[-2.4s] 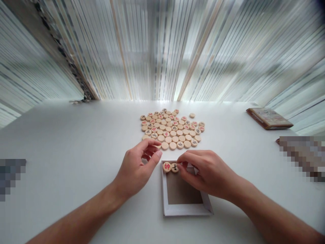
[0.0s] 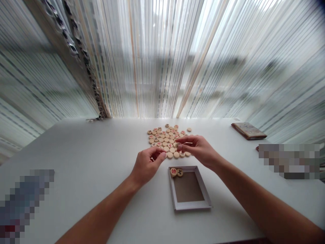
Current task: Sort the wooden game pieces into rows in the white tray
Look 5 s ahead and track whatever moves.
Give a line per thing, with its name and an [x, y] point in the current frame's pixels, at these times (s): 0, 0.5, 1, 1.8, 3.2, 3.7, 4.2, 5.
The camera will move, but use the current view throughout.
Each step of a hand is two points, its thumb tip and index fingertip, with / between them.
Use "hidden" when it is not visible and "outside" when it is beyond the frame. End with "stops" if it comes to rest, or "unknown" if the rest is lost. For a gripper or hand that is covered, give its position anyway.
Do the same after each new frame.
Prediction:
round wooden piece with black character: [178, 143] [181, 162] [182, 162] [180, 161] [181, 162] [183, 163] [180, 162] [180, 159]
left hand: [166, 154]/[166, 156] [183, 165]/[185, 165] [183, 166]/[184, 162] [182, 164]/[183, 157] [185, 169]/[184, 161] [182, 168]/[183, 165] [181, 168]/[180, 162] [184, 164]/[181, 158]
right hand: [176, 146]/[175, 142] [182, 170]/[180, 161] [183, 168]/[182, 162] [182, 161]/[179, 161] [181, 162]/[178, 160] [181, 174]/[183, 163] [181, 169]/[182, 162] [181, 170]/[177, 158]

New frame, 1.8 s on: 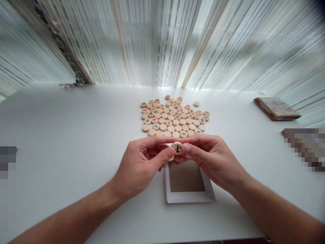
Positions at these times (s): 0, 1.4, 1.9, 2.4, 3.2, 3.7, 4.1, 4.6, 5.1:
left hand: [178, 151]/[182, 142] [183, 159]/[182, 147] [179, 156]/[180, 151] [177, 155]/[177, 148] [183, 152]/[179, 142] [183, 157]/[180, 143] [183, 162]/[186, 148] [184, 160]/[190, 149] [181, 156]/[183, 144]
right hand: [180, 147]/[175, 145] [178, 149]/[174, 145] [175, 166]/[180, 150] [176, 160]/[179, 149] [177, 160]/[173, 142] [177, 151]/[181, 163] [172, 170]/[176, 158] [174, 160]/[177, 163] [177, 159]/[173, 148]

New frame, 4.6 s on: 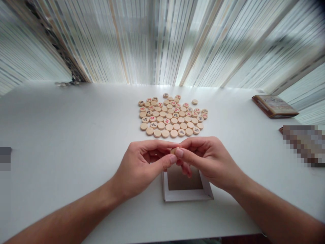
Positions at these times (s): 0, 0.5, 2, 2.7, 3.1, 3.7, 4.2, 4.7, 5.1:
round wooden piece with red character: [149, 100] [149, 100] [149, 100] [149, 100] [149, 100] [149, 100] [149, 100] [149, 100] [139, 96]
left hand: [181, 159]/[187, 147] [178, 154]/[181, 143] [163, 148]/[169, 142] [161, 145]/[166, 139] [155, 134]/[156, 143] [155, 127]/[152, 138] [149, 118]/[149, 124] stops
right hand: [171, 159]/[174, 162] [174, 158]/[170, 147] [180, 157]/[176, 155] [179, 157]/[177, 153] [181, 142]/[181, 142] [191, 121]/[189, 125] [191, 119]/[187, 122] [156, 99]/[157, 94] [145, 100]/[146, 97]

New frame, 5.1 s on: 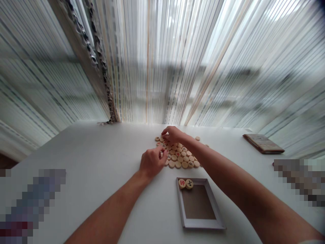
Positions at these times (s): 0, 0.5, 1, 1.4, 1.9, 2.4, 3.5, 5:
round wooden piece with red character: [163, 136] [174, 136] [190, 167] [193, 167] [194, 170] [192, 167] [194, 170] [193, 167]
left hand: [165, 151]/[165, 156] [165, 151]/[165, 157] [190, 166]/[190, 167] [192, 171]/[195, 167] [192, 171]/[196, 167] [194, 171]/[193, 163] [195, 178]/[199, 167] [196, 171]/[194, 166]
right hand: [161, 135]/[161, 132] [171, 136]/[171, 135] [190, 169]/[187, 163] [193, 172]/[193, 167] [193, 172]/[193, 169] [194, 166]/[189, 164] [193, 170]/[195, 173] [194, 176]/[192, 166]

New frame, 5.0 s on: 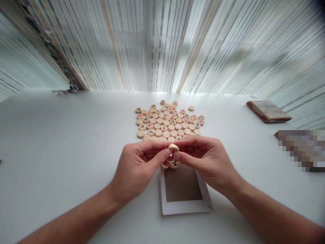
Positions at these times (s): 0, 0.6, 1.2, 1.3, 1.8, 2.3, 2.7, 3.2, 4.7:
left hand: [179, 153]/[178, 145] [174, 154]/[173, 140] [178, 151]/[177, 139] [178, 150]/[178, 139] [175, 148]/[176, 142] [177, 157]/[182, 144] [175, 158]/[183, 147] [177, 157]/[180, 146] [170, 154]/[172, 150]
right hand: [174, 162]/[174, 146] [175, 153]/[175, 139] [177, 148]/[170, 138] [176, 149]/[171, 139] [175, 149]/[174, 150] [170, 160]/[173, 149] [175, 149]/[176, 158] [171, 165]/[176, 156] [170, 160]/[168, 150]

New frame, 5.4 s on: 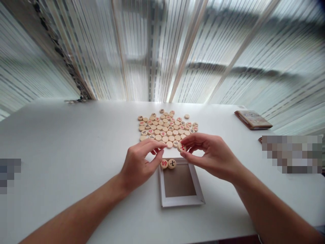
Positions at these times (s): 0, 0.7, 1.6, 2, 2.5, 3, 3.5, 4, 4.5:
round wooden piece with red character: [181, 147] [180, 165] stops
round wooden piece with red character: [157, 119] [157, 119] [157, 119] [157, 119] [157, 119] [157, 119] [156, 118] [162, 120] [167, 147]
left hand: [162, 150]/[168, 149] [163, 150]/[167, 150] [163, 151]/[168, 150] [161, 150]/[167, 150] [153, 140]/[157, 141] [150, 139]/[154, 139] [150, 140]/[155, 140] [152, 140]/[156, 140] [169, 152]/[168, 150]
right hand: [179, 154]/[180, 148] [183, 168]/[181, 168] [180, 166]/[179, 167] [182, 163]/[181, 164] [186, 149]/[186, 154] [173, 128]/[173, 132] [153, 119]/[154, 115] [159, 121]/[160, 120] [169, 147]/[167, 142]

